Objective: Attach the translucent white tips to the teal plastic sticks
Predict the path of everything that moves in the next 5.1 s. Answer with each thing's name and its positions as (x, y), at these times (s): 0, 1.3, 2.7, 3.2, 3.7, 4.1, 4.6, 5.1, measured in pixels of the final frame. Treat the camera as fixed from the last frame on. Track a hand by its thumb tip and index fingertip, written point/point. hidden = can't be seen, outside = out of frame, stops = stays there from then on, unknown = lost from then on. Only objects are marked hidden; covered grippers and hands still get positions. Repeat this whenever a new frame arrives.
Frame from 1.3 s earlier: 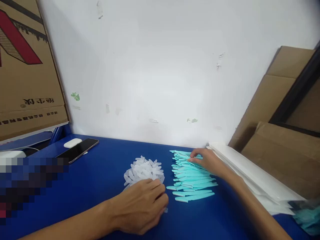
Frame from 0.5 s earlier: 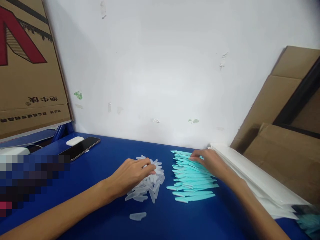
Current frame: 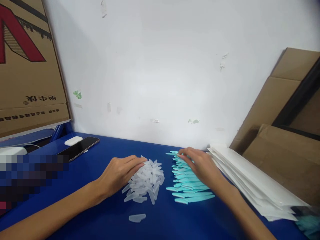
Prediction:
teal plastic stick: (176, 153) (157, 175) (129, 145) (132, 149) (128, 153) stops
translucent white tip: hidden (147, 173) hidden hidden (121, 160) stops
left hand: (142, 164)/(148, 159) (148, 176)/(154, 169) (120, 150)/(120, 151) (129, 154)/(127, 155) (141, 177)/(144, 178) (140, 176)/(143, 179) (142, 172)/(147, 170) (143, 169)/(148, 165)
right hand: (181, 157)/(179, 156) (163, 178)/(160, 175) (190, 154)/(189, 153) (191, 159)/(191, 160) (187, 162)/(187, 163) (189, 161)/(186, 162) (189, 159)/(187, 160) (176, 163)/(171, 166)

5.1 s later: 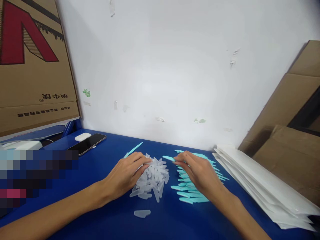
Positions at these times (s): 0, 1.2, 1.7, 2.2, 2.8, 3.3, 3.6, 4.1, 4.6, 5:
teal plastic stick: (174, 159) (159, 173) (134, 141) (133, 144) (132, 149) stops
teal plastic stick: hidden hidden hidden hidden hidden hidden hidden (172, 157) (163, 165) (163, 165)
translucent white tip: (150, 161) (154, 173) hidden hidden (124, 155) stops
translucent white tip: hidden hidden hidden hidden hidden hidden hidden (149, 157) (152, 164) (152, 165)
left hand: (147, 166)/(153, 162) (149, 173)/(158, 170) (126, 147)/(126, 148) (144, 166)/(146, 166) (142, 187)/(141, 186) (148, 177)/(150, 177) (148, 169)/(152, 168) (144, 162)/(150, 158) (147, 167)/(154, 162) (146, 168)/(155, 163)
right hand: (182, 161)/(176, 164) (164, 177)/(160, 170) (199, 157)/(197, 157) (206, 161)/(202, 165) (207, 165)/(200, 160) (209, 161)/(202, 159) (205, 157)/(200, 157) (181, 160)/(178, 161) (175, 166)/(172, 167) (175, 168)/(172, 167)

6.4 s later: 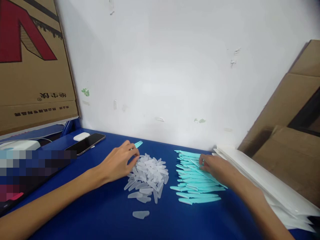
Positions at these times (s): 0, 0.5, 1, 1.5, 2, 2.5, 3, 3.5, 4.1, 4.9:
teal plastic stick: hidden hidden hidden (158, 169) (156, 172) (155, 173) (129, 138) (125, 148) stops
translucent white tip: (129, 159) (120, 154) stops
translucent white tip: hidden hidden hidden (150, 168) (150, 172) (153, 173) hidden hidden (115, 154) (115, 154)
left hand: (138, 156)/(137, 158) (147, 192)/(149, 191) (148, 178)/(151, 178) (147, 169)/(151, 167) (149, 175)/(154, 171) (147, 174)/(155, 172) (114, 147)/(116, 148) (138, 168)/(135, 171) (145, 187)/(139, 189) (142, 168)/(152, 164)
right hand: (203, 166)/(201, 165) (201, 160)/(199, 160) (194, 158)/(190, 158) (181, 171)/(165, 167) (181, 174)/(161, 170) (166, 178)/(156, 167) (202, 162)/(199, 159) (202, 163)/(198, 162) (203, 161)/(200, 161) (171, 172)/(162, 168)

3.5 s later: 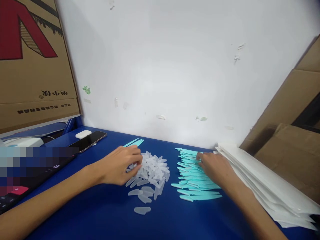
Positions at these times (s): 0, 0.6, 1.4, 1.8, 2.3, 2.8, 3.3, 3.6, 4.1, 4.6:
teal plastic stick: hidden hidden (160, 167) (159, 168) (160, 167) (125, 138) (123, 142) stops
teal plastic stick: hidden hidden hidden hidden hidden hidden hidden hidden (190, 151) (162, 165)
translucent white tip: (142, 210) (142, 210) (142, 210) (142, 210) (142, 210) (142, 210) (142, 210) (142, 210) (148, 184) (153, 165)
translucent white tip: hidden hidden (153, 165) (154, 167) (154, 167) (136, 158) (122, 151) (114, 147) stops
left hand: (139, 165)/(137, 168) (146, 183)/(140, 186) (143, 165)/(154, 162) (143, 169)/(157, 165) (149, 168)/(154, 165) (115, 142)/(116, 146) (139, 153)/(139, 156) (141, 220)/(138, 204) (157, 197)/(146, 197) (147, 166)/(152, 163)
right hand: (203, 160)/(199, 160) (204, 158)/(201, 159) (172, 169)/(163, 166) (173, 171)/(162, 166) (166, 171)/(160, 161) (199, 151)/(195, 151) (201, 166)/(200, 168) (202, 165)/(202, 170) (196, 155)/(194, 155) (175, 168)/(169, 166)

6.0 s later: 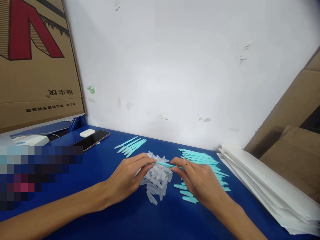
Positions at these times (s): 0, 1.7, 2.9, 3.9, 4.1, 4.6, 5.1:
teal plastic stick: (166, 165) (128, 139) (125, 141) (125, 141) (125, 141) hidden hidden
teal plastic stick: hidden hidden (185, 152) (160, 176) (160, 178) (130, 130) (131, 140)
translucent white tip: (156, 162) hidden (116, 145) (116, 145) (116, 145) hidden hidden
left hand: (151, 166)/(158, 163) (121, 142)/(119, 145) (153, 195)/(153, 195) (154, 176)/(159, 175) (152, 175)/(159, 175) (122, 136)/(121, 137) (125, 142)/(124, 143)

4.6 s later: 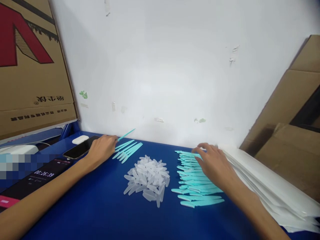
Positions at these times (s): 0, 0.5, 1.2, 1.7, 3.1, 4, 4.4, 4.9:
teal plastic stick: (126, 135) (127, 145) hidden hidden hidden hidden hidden hidden
left hand: (117, 141)/(116, 142) (121, 147)/(120, 149) (136, 156)/(138, 156) (142, 173)/(145, 173) (146, 175)/(157, 170) (146, 175)/(156, 171) (145, 173)/(154, 168) (147, 180)/(157, 175)
right hand: (198, 156)/(194, 153) (200, 164)/(195, 162) (200, 159)/(199, 162) (193, 162)/(191, 163) (169, 178)/(165, 174) (171, 174)/(172, 179) (171, 174)/(171, 177) (164, 183)/(160, 179)

